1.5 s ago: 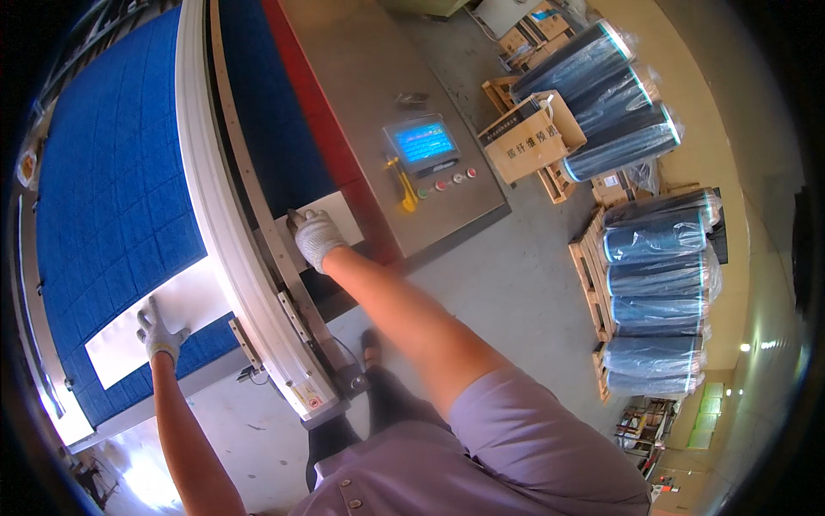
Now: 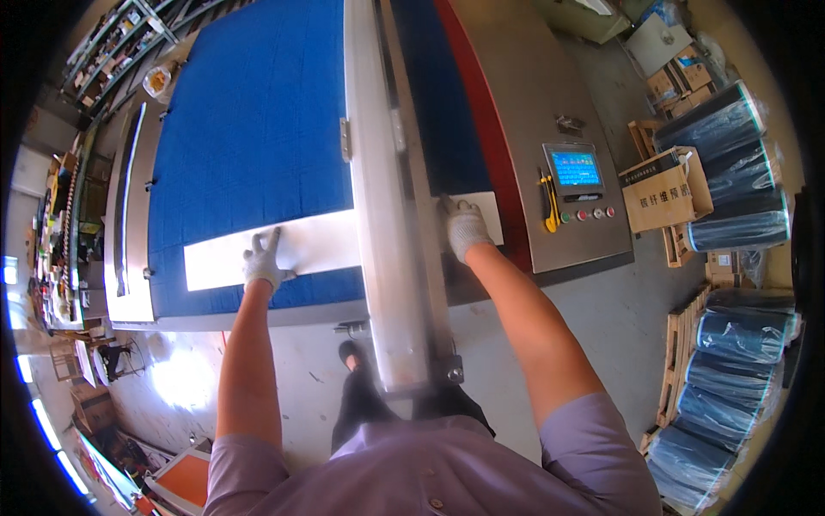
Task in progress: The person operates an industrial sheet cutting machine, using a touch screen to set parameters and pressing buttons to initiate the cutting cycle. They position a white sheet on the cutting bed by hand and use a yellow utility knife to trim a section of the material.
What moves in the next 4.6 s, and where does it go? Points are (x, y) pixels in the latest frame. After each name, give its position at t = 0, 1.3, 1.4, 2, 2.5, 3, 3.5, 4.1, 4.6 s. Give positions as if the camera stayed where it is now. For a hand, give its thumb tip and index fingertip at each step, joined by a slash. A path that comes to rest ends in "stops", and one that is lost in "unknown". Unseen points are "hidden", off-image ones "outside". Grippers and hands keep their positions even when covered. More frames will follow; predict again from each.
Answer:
white-backed sheet material: (338, 240) (307, 251) (306, 250) (298, 253) (304, 252) (303, 253) (299, 254) stops
left hand: (289, 278)/(276, 229) (287, 284)/(268, 238) (286, 284)/(268, 238) (284, 285)/(267, 240) (290, 285)/(270, 237) (289, 285)/(269, 238) (290, 283)/(270, 240) (230, 293)/(208, 256) (230, 292)/(210, 254)
right hand: (453, 222)/(452, 202) (438, 248)/(431, 204) (435, 247)/(431, 203) (401, 240)/(390, 216) (407, 237)/(403, 220) (405, 236)/(396, 219) (405, 236)/(400, 221) (406, 240)/(396, 217) (406, 252)/(399, 215)

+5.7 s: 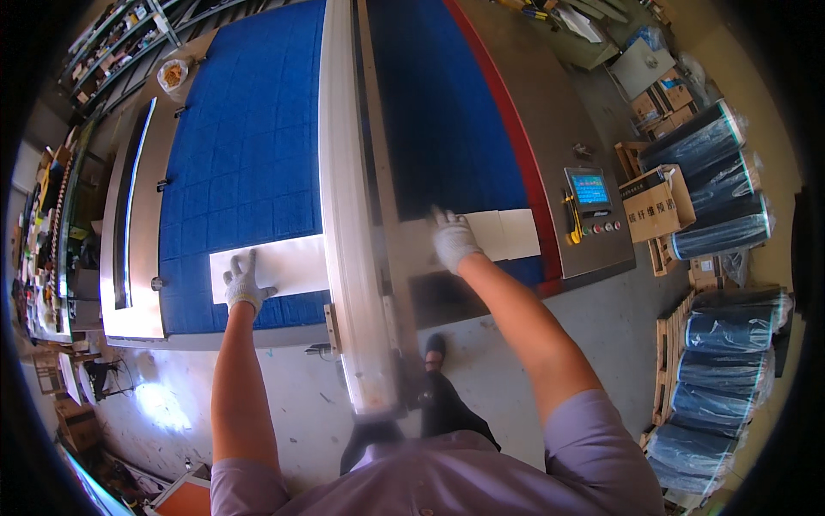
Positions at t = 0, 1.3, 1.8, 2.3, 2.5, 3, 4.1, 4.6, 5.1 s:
white-backed sheet material: (412, 248) (419, 247) (414, 248) (410, 249) (410, 249) (401, 249) (388, 251) stops
right hand: (441, 256)/(437, 216) (432, 255)/(426, 231) (433, 247)/(431, 233) (431, 248)/(422, 229) (427, 247)/(416, 225) (425, 262)/(416, 226) (398, 263)/(386, 232) stops

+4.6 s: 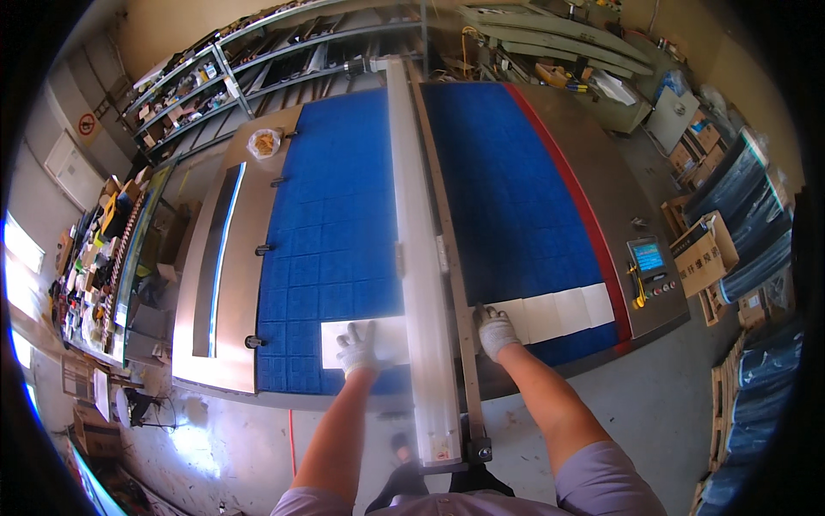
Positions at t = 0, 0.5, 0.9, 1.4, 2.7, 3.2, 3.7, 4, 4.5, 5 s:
white-backed sheet material: (482, 328) (480, 331) (480, 330) (481, 329) (464, 331) (461, 329) (472, 328) (473, 329) (479, 327) (482, 328)
left hand: (392, 367)/(371, 322) (390, 367)/(369, 324) (389, 366)/(369, 325) (357, 360)/(339, 324) (345, 365)/(332, 326) stops
right hand: (488, 339)/(479, 313) (484, 338)/(477, 313) (484, 340)/(477, 314) (486, 335)/(481, 312) (486, 350)/(478, 311) (486, 340)/(478, 312) (449, 344)/(441, 312) (452, 337)/(443, 317) (446, 332)/(441, 315) (448, 332)/(444, 315)

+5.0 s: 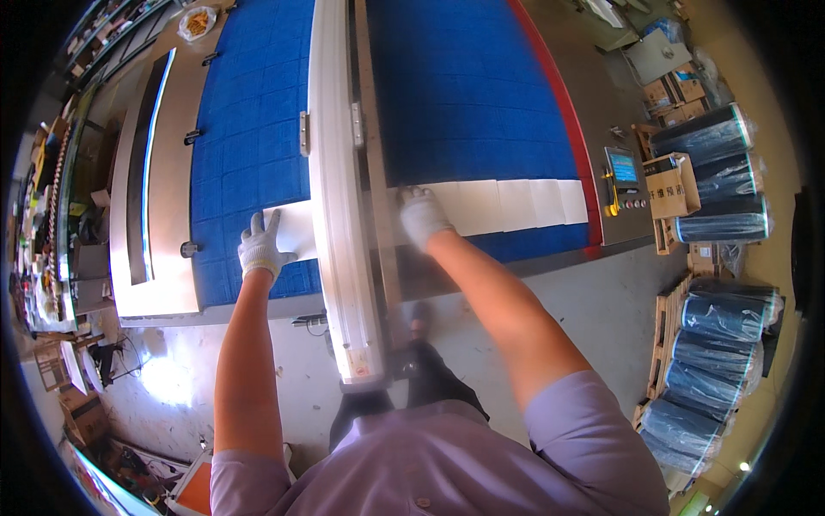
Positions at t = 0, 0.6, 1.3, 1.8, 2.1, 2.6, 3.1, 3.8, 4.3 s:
white-backed sheet material: (451, 209) (447, 208) (446, 208) (440, 208) (433, 210) (437, 209) (435, 211) (433, 212) (471, 206)
left hand: (288, 258)/(273, 211) (268, 258)/(265, 214) (269, 259)/(266, 215) (270, 258)/(268, 213) (269, 256)/(267, 214) (269, 259)/(268, 213) (270, 262)/(266, 213) (256, 248)/(267, 217) (220, 225)/(211, 208)
right hand: (412, 212)/(406, 193) (412, 213)/(406, 193) (413, 226)/(402, 193) (377, 222)/(367, 197) (371, 226)/(360, 204) (369, 225)/(359, 198) (371, 225)/(365, 204) (369, 226)/(363, 204) (451, 254)/(455, 245)

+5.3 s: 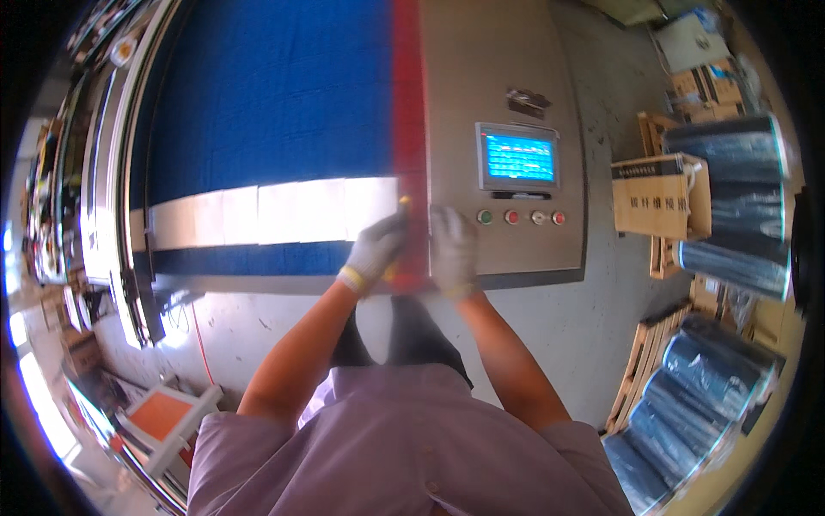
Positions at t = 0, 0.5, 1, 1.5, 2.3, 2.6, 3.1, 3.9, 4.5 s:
white-backed sheet material: (258, 215) (391, 210) (386, 213) (319, 215) (216, 216) (188, 223) (166, 231) (172, 243) (303, 183)
yellow utility knife: (398, 230) (345, 278) (349, 272) (274, 279) (204, 273) (177, 273) (149, 278) (162, 286) (201, 264)
left hand: (399, 232)/(403, 222) (351, 287)/(352, 283) (357, 282)/(348, 276) (295, 278)/(301, 280) (220, 277)/(223, 279) (192, 275)/(200, 277) (166, 272)/(176, 276) (186, 290)/(183, 288) (218, 276)/(220, 277)
right hand: (429, 236)/(437, 208) (410, 249)/(397, 220) (381, 219)/(374, 217) (302, 220)/(298, 217) (203, 221)/(204, 219) (177, 223)/(179, 222) (152, 233)/(158, 230) (162, 238)/(162, 237) (331, 200)/(327, 183)

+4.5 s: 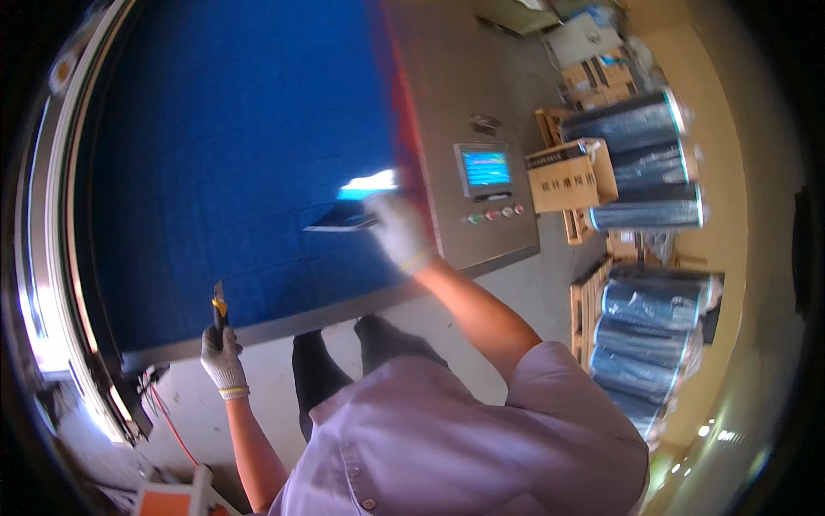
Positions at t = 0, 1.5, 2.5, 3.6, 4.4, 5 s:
white-backed sheet material: (353, 204) (461, 119) stops
yellow utility knife: (219, 313) (463, 208) stops
left hand: (229, 326)/(229, 327) (417, 253)/(409, 241) (303, 488)/(307, 487) (108, 417)/(111, 415) (48, 312)/(41, 311) unknown
right hand: (370, 220)/(371, 203) (505, 227)/(505, 214) (306, 323)/(312, 307) (191, 379)/(194, 366) (119, 436)/(117, 426) (65, 390)/(42, 361)

